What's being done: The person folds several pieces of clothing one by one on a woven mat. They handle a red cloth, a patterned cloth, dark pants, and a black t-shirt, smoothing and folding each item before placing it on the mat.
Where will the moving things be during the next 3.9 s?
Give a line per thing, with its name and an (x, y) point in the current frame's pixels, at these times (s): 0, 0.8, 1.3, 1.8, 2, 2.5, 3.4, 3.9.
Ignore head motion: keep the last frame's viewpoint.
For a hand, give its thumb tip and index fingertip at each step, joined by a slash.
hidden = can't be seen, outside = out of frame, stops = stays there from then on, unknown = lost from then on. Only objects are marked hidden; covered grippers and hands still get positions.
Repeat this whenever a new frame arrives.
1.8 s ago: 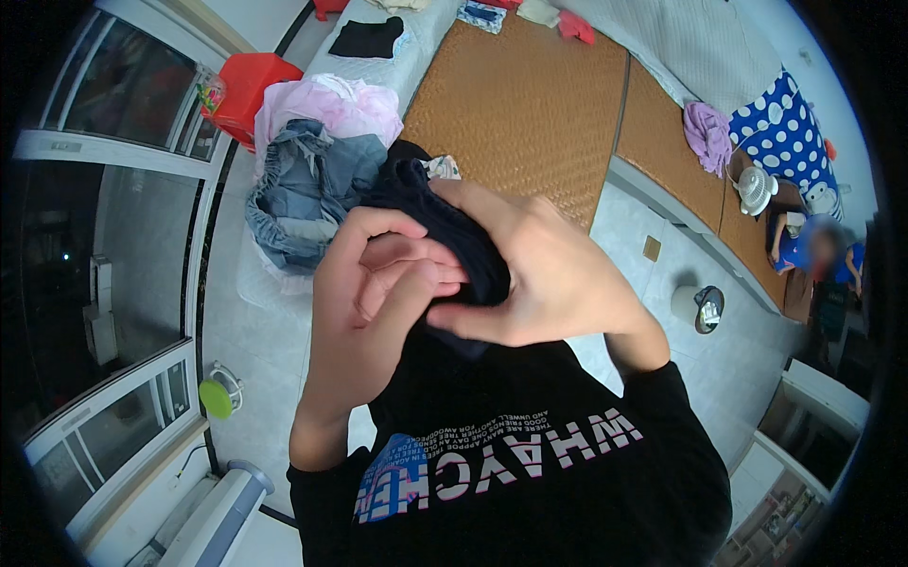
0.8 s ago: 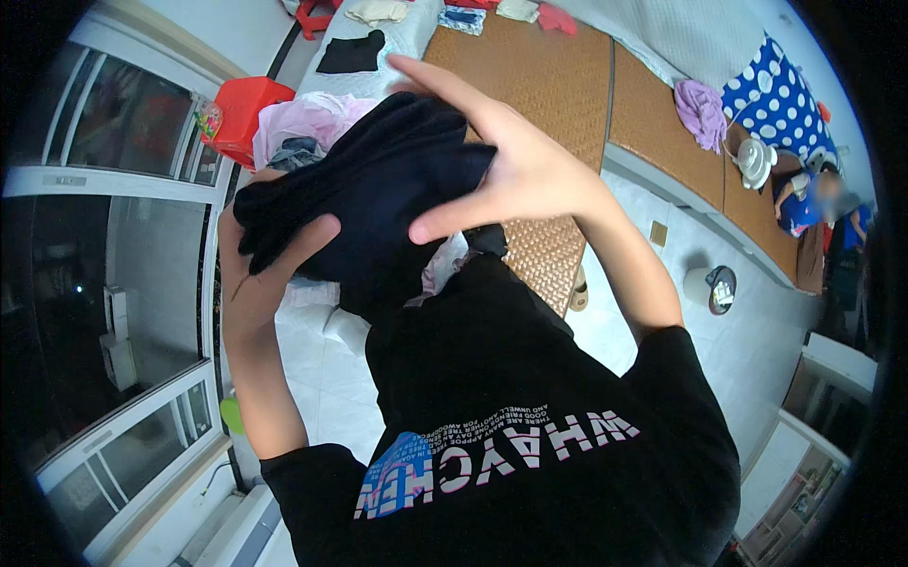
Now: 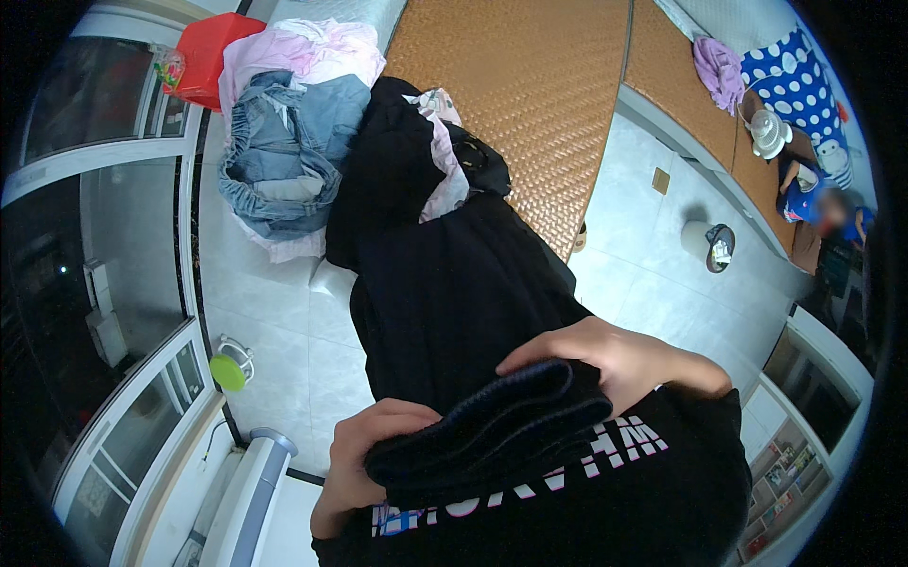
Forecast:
dark navy pants: (461, 333) (453, 343) (467, 363) (483, 345) (485, 414) (487, 407) (461, 278) (486, 200)
left hand: (439, 462)/(432, 425) (458, 215)/(483, 197) (471, 222)/(484, 217) (527, 131)/(530, 143) (490, 157)/(502, 170) (470, 273)/(497, 272) (455, 282)/(430, 219) (429, 254)/(363, 96)
right hand: (555, 425)/(508, 378) (544, 491)/(515, 492) (570, 565)/outside outside outside (591, 529)/(561, 524) (541, 330)/(509, 215) (588, 226)/(574, 141)

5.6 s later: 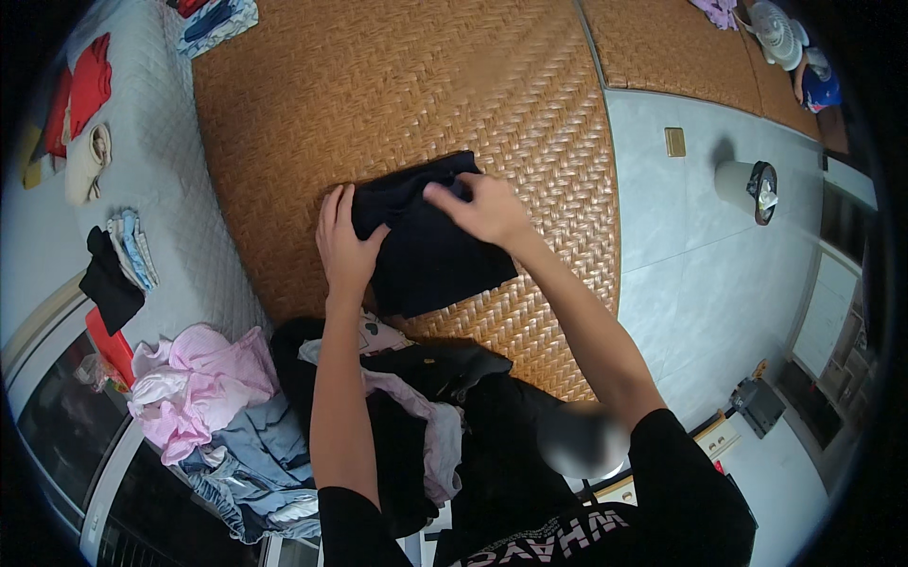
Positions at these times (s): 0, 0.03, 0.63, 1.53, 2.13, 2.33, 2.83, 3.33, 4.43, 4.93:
dark navy pants: (433, 241) (434, 241) (438, 240) (433, 239) (413, 217) (396, 159) (438, 229) (447, 236) (456, 255) (444, 244)
left hand: (382, 224)/(352, 186) (382, 225)/(352, 184) (375, 232)/(363, 197) (375, 229)/(362, 201) (358, 234)/(346, 185) (350, 259)/(347, 228) (434, 314)/(427, 286) (374, 184)/(364, 197) (399, 255)/(398, 249) (379, 222)/(357, 209)
right hand: (443, 185)/(462, 180) (448, 175)/(462, 179) (458, 160)/(470, 162) (459, 166)/(471, 139) (455, 203)/(445, 156) (486, 242)/(469, 204) (497, 274)/(508, 260) (466, 156)/(481, 150) (470, 155)/(485, 152) (458, 173)/(473, 157)

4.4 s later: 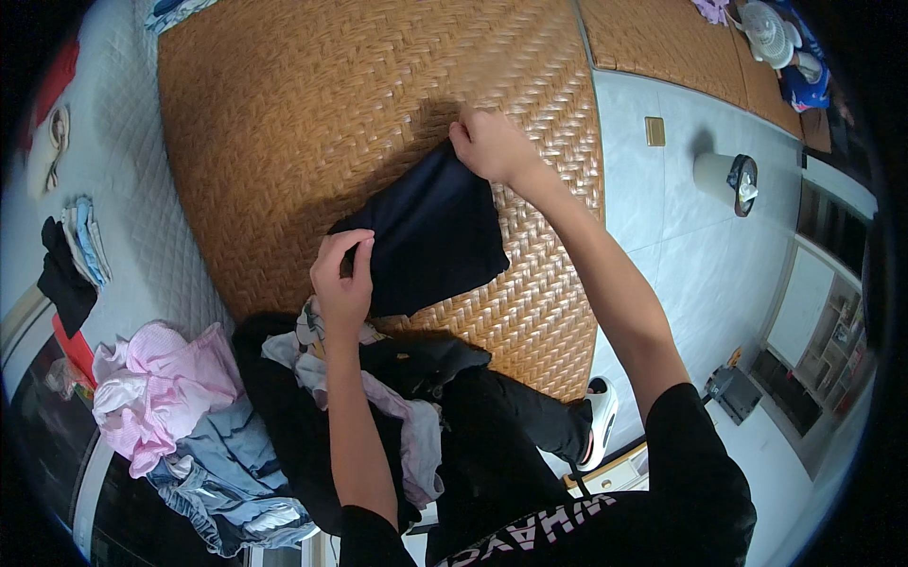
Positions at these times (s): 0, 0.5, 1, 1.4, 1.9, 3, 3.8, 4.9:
dark navy pants: (430, 238) (415, 228) (406, 228) (402, 239) (404, 247) (394, 241) (390, 226) (403, 218)
left hand: (368, 239)/(367, 232) (346, 205)/(322, 190) (397, 300)/(375, 310) (417, 318)/(409, 324) (371, 296)/(371, 293) (330, 202)/(323, 205) (329, 252)/(306, 235) (275, 183)/(253, 157)
right hand: (447, 131)/(463, 129) (433, 150)/(449, 134) (478, 250)/(499, 239) (503, 229)/(514, 216) (351, 205)/(358, 197) (432, 135)/(448, 126) (409, 281)/(389, 241) (434, 308)/(405, 280)

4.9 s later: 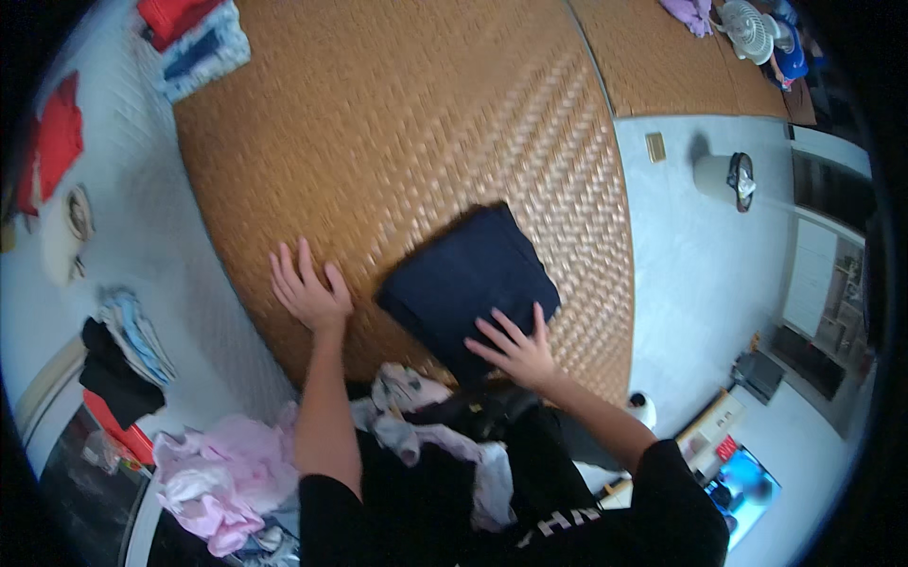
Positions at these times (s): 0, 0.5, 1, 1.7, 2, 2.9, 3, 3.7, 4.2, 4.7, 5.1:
dark navy pants: (468, 288) (430, 216) (335, 16) (302, 14) (325, 21) stops
black pants with ZSPP logo: (404, 496) (404, 496) (404, 496) hidden hidden (424, 506) (430, 523) outside hidden hidden hidden
left hand: (329, 258)/(302, 234) (328, 259)/(302, 235) (338, 271)/(315, 247) (351, 274)/(325, 246) (346, 253)/(322, 226) (571, 545)/(564, 537) (564, 542)/(556, 534) unknown
right hand: (494, 358)/(468, 338) (465, 284)/(436, 261) (377, 82)/(335, 46) (360, 87)/(333, 61) (441, 239)/(431, 198) (471, 508)/(459, 501) (459, 524)/(450, 515) unknown

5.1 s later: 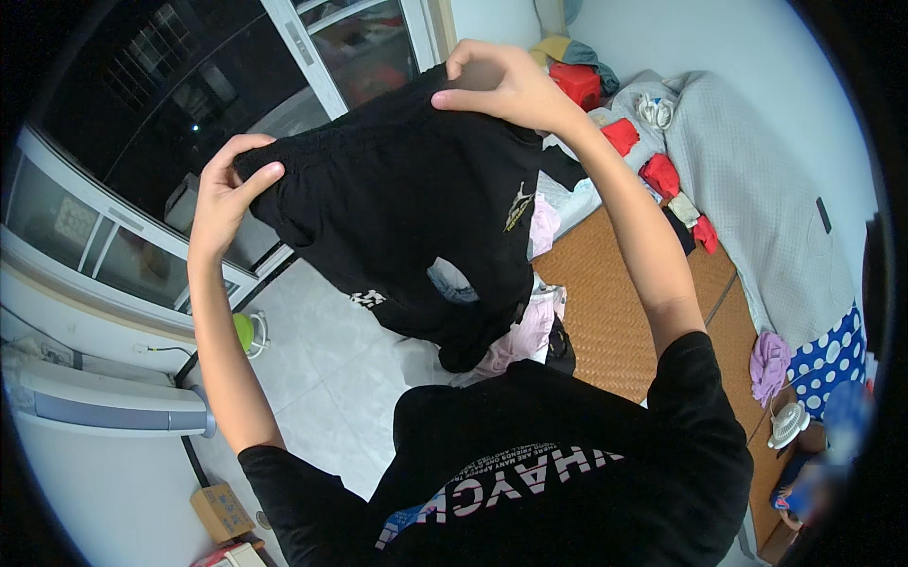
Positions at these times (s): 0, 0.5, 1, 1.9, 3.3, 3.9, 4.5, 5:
black pants with ZSPP logo: (411, 206) (404, 233) (399, 250) (394, 238) (451, 352) (423, 280) (410, 183) (429, 162)
left hand: (279, 167)/(271, 144) (271, 211)/(228, 227) (276, 224)/(233, 241) (239, 210)/(275, 146) (473, 427)/(418, 436) (378, 275)/(324, 229) (338, 174)/(267, 138) (427, 202)/(409, 183)
right hand: (444, 91)/(460, 82) (446, 142)/(455, 120) (439, 144)/(438, 119) (414, 141)/(386, 117) (483, 385)/(485, 357) (435, 262)/(431, 227) (324, 21)/outside unknown

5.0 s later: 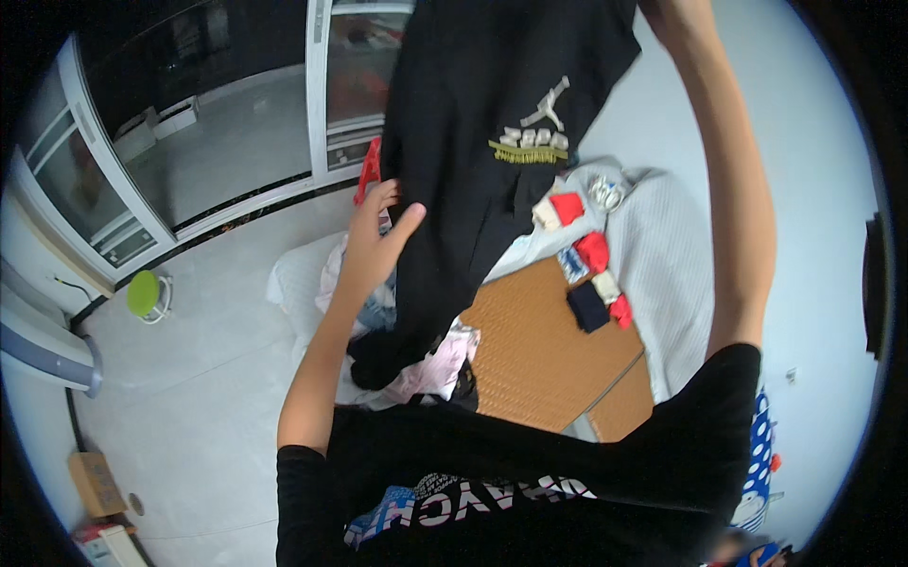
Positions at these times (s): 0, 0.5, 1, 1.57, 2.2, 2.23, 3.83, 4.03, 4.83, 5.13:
black pants with ZSPP logo: (468, 170) (550, 167) (519, 185) (501, 180) (516, 206) (516, 207) (605, 183) (543, 229) (418, 291) (412, 309)
left hand: (426, 208)/(411, 185) (487, 153)/(508, 147) (474, 177)/(445, 196) (435, 192)/(405, 193) (435, 184)/(415, 140) (444, 191)/(424, 139) (460, 320)/(461, 300) (363, 327)/(367, 304) (402, 317)/(390, 281) (383, 330)/(380, 303)
right hand: outside (705, 4)/outside (677, 28)/(678, 21) (654, 23)/(651, 19) outside outside unknown

